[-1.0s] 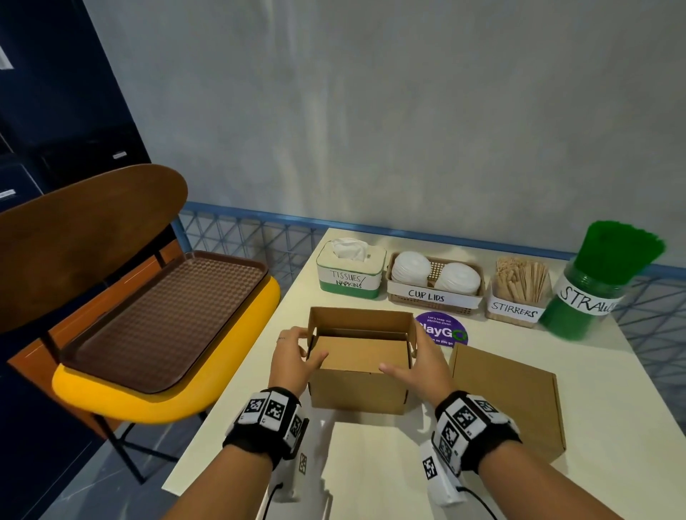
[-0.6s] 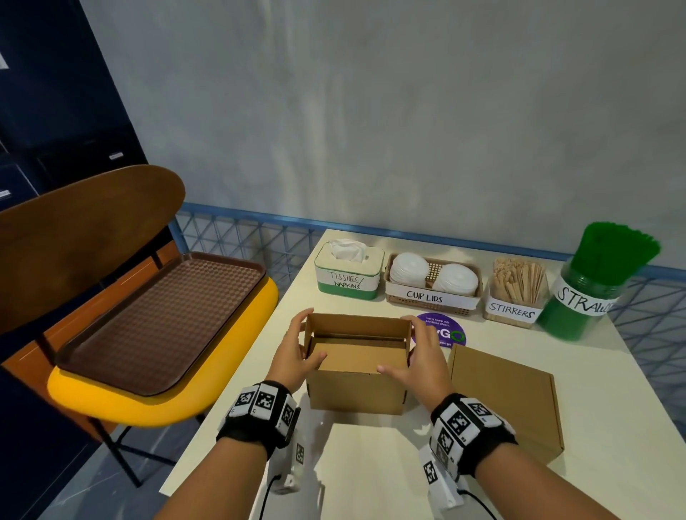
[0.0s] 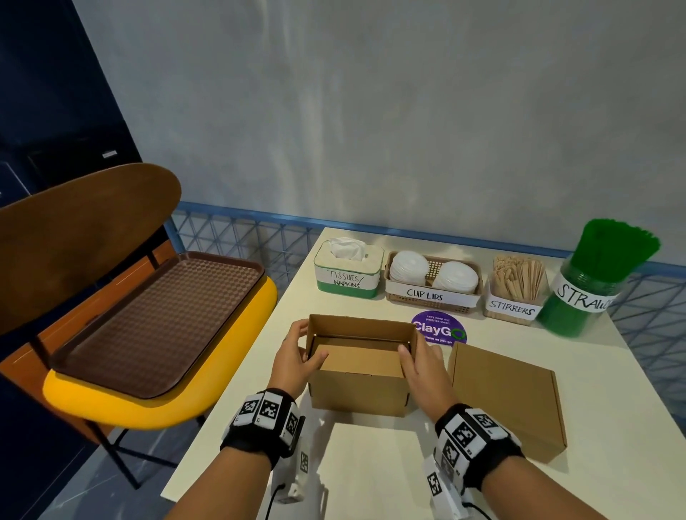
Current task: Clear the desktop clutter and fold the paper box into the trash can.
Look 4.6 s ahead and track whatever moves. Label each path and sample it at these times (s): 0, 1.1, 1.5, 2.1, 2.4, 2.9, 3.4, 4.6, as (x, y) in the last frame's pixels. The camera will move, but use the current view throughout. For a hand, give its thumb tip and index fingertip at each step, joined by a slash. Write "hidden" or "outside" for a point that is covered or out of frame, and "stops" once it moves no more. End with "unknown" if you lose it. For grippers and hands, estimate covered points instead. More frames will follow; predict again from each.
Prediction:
brown cardboard box with folding lid: (360, 365) (360, 359) (362, 359) (359, 358) (357, 363) (359, 365) (362, 372) (387, 368)
flat closed brown cardboard box: (509, 395) (509, 395) (509, 395) (509, 395) (509, 395) (509, 395) (509, 395) (492, 411)
left hand: (326, 349)/(314, 321) (333, 357)/(308, 329) (337, 357)/(316, 307) (309, 311)/(306, 316) (313, 319)/(318, 310) (324, 334)/(314, 333) (328, 347)/(326, 343) (360, 363)/(367, 382)
right hand: (400, 344)/(401, 331) (405, 341)/(407, 317) (405, 339)/(405, 316) (404, 341)/(402, 320) (404, 344)/(397, 324) (401, 340)/(402, 326) (401, 356)/(401, 345) (483, 394)/(516, 372)

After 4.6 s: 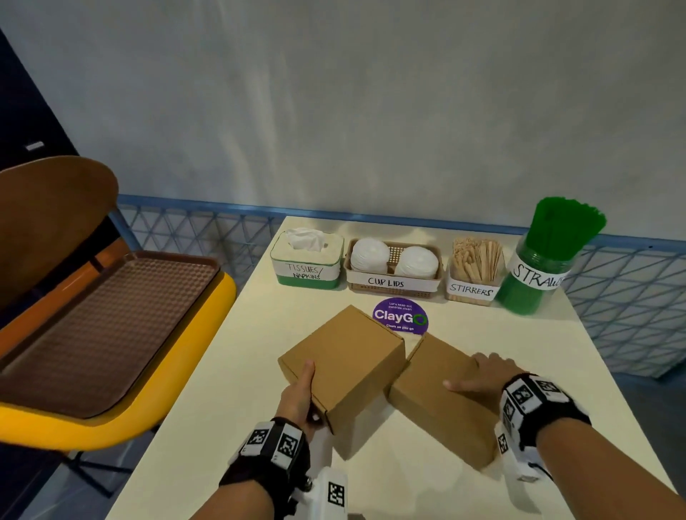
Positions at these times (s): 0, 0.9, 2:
brown cardboard box with folding lid: (343, 365) (229, 325) outside
flat closed brown cardboard box: (448, 399) (320, 351) outside
left hand: (315, 361)/(324, 380) (211, 349)/(193, 371) outside
right hand: (439, 382)/(474, 355) (344, 358)/(353, 323) outside

